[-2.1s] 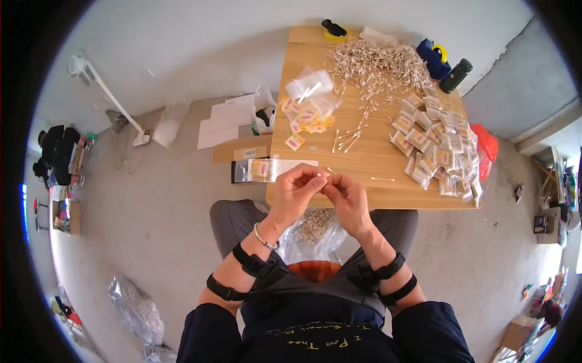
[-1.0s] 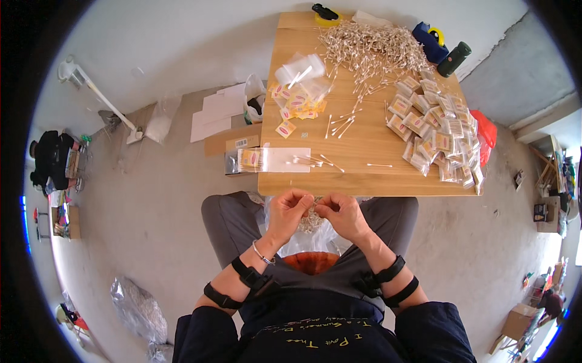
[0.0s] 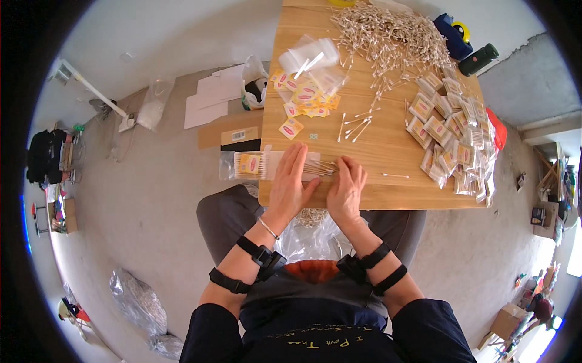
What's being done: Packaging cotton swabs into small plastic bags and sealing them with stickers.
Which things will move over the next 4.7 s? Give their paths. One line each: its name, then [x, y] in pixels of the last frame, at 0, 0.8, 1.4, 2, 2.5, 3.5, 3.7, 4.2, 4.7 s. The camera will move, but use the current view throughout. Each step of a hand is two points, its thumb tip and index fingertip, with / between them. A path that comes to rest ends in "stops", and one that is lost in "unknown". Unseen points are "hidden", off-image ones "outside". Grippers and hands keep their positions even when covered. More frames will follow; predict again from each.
bunch of cotton swabs: [317, 168] [320, 171] [317, 173] [310, 167] [301, 168] [307, 172] [306, 172] [302, 172] [297, 170]
few loose cotton swabs: [357, 129] [357, 129] [349, 138] hidden hidden hidden hidden hidden hidden
single cotton swab: [341, 127] [341, 127] [341, 127] [341, 127] [341, 127] [341, 127] [341, 127] [312, 145] hidden
left hand: [314, 180]/[304, 145] [315, 179]/[314, 156] [315, 181]/[312, 164] [314, 177]/[297, 145] [287, 167]/[285, 144] [283, 164]/[281, 144] stops
right hand: [336, 181]/[338, 158] [364, 168]/[361, 157] [356, 138]/[356, 132] [326, 168]/[322, 154] [299, 190]/[307, 155] [338, 170]/[349, 143] [326, 165]/[335, 139] [326, 155]/[329, 131] [306, 175]/[307, 150]

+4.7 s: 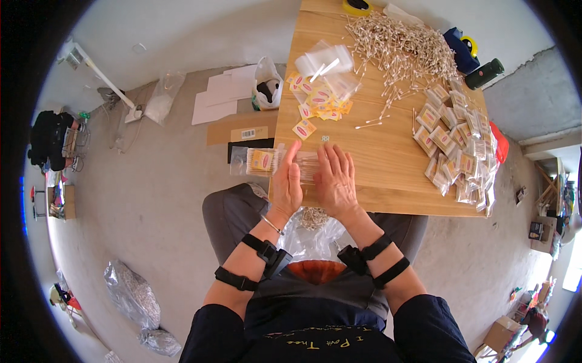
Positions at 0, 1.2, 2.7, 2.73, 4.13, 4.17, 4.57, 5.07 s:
left hand: [295, 164]/[296, 143] [295, 160]/[297, 138] [287, 159]/[298, 138] [287, 159]/[298, 139] [301, 183]/[298, 163] [304, 188]/[300, 169] [319, 203]/[313, 178] [322, 201]/[312, 176]
right hand: [317, 175]/[320, 151] [324, 165]/[321, 145] [341, 162]/[343, 143] [343, 162]/[345, 143] [300, 196]/[322, 156] [301, 196]/[322, 155] [312, 194]/[322, 154] [312, 192]/[323, 154]

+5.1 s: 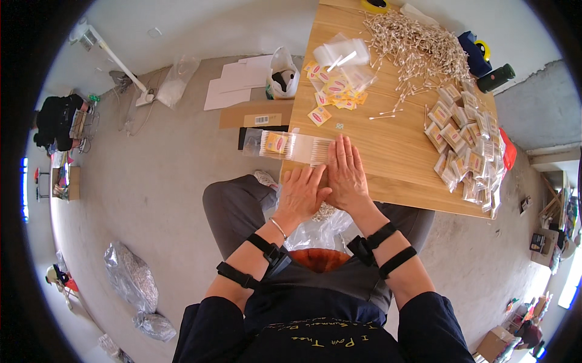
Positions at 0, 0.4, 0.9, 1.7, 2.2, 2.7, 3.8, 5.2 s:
left hand: [332, 188]/[324, 163] [335, 186]/[324, 159] [337, 182]/[323, 153] [339, 175]/[323, 151] [337, 170]/[323, 146] [323, 163]/[322, 142] [310, 144]/[312, 126] [300, 137]/[310, 124]
right hand: [322, 179]/[335, 142] [323, 176]/[334, 142] [323, 175]/[334, 142] [321, 174]/[333, 142] [319, 174]/[332, 142] [311, 184]/[332, 142] [305, 183]/[331, 150] [305, 169]/[326, 143]

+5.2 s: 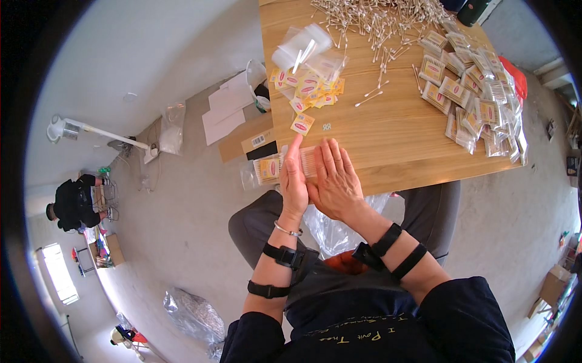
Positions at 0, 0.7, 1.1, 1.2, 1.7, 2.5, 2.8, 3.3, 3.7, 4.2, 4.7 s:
clear plastic bag with yellow label: [266, 170] [266, 170] [266, 170] [266, 170] [278, 168] [275, 169] [275, 169] [280, 166] [283, 165] [275, 167] [270, 165]
bunch of cotton swabs: [310, 162] [312, 162] [308, 164] [311, 162] [298, 166] [286, 167] [282, 168] hidden hidden hidden hidden
left hand: [288, 157]/[298, 135] [292, 158]/[302, 138] [286, 159]/[280, 139] [266, 161]/[259, 141] [263, 159]/[265, 144] [243, 163]/[258, 141] [250, 160]/[262, 139] [269, 152]/[273, 153] [282, 147]/[285, 157] [269, 162]/[269, 158] [279, 159]/[265, 160]
right hand: [310, 182]/[322, 147] [313, 183]/[323, 149] [311, 185]/[322, 151] [311, 186]/[323, 150] [297, 192]/[309, 153] unknown

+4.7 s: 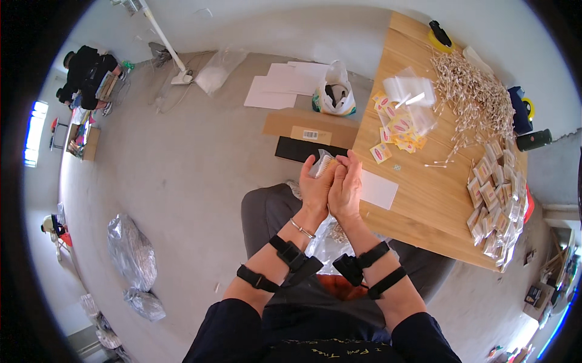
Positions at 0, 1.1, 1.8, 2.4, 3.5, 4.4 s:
left hand: [336, 166]/[317, 157] [342, 171]/[342, 171] [332, 170]/[331, 170] [340, 159]/[340, 167] [327, 157]/[331, 165] [323, 152]/[318, 165]
right hand: [341, 167]/[348, 152] [341, 166]/[348, 151] [345, 166]/[348, 152] [344, 166]/[349, 151] [346, 168]/[353, 150] [345, 175]/[369, 155]

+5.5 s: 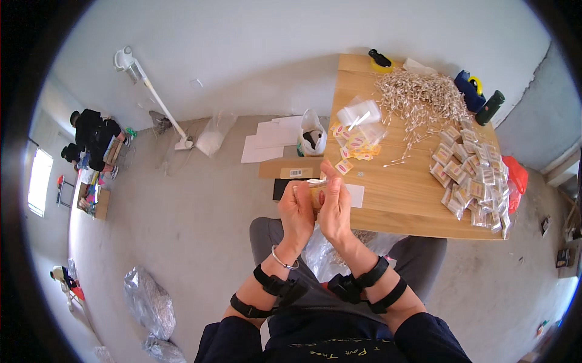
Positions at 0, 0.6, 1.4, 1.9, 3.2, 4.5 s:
clear plastic bag with yellow label: [317, 192] [362, 205] [367, 217] [369, 223] [376, 219] [373, 207]
left hand: [303, 182]/[309, 190] [353, 192]/[357, 195] [382, 243]/[386, 231] [382, 236]/[385, 226] [383, 233]/[385, 224] [372, 209]/[372, 211]
right hand: [337, 177]/[326, 166] [380, 185]/[380, 189] [367, 238]/[352, 210] [385, 230]/[384, 220] [381, 229]/[381, 216] [379, 211]/[381, 211]

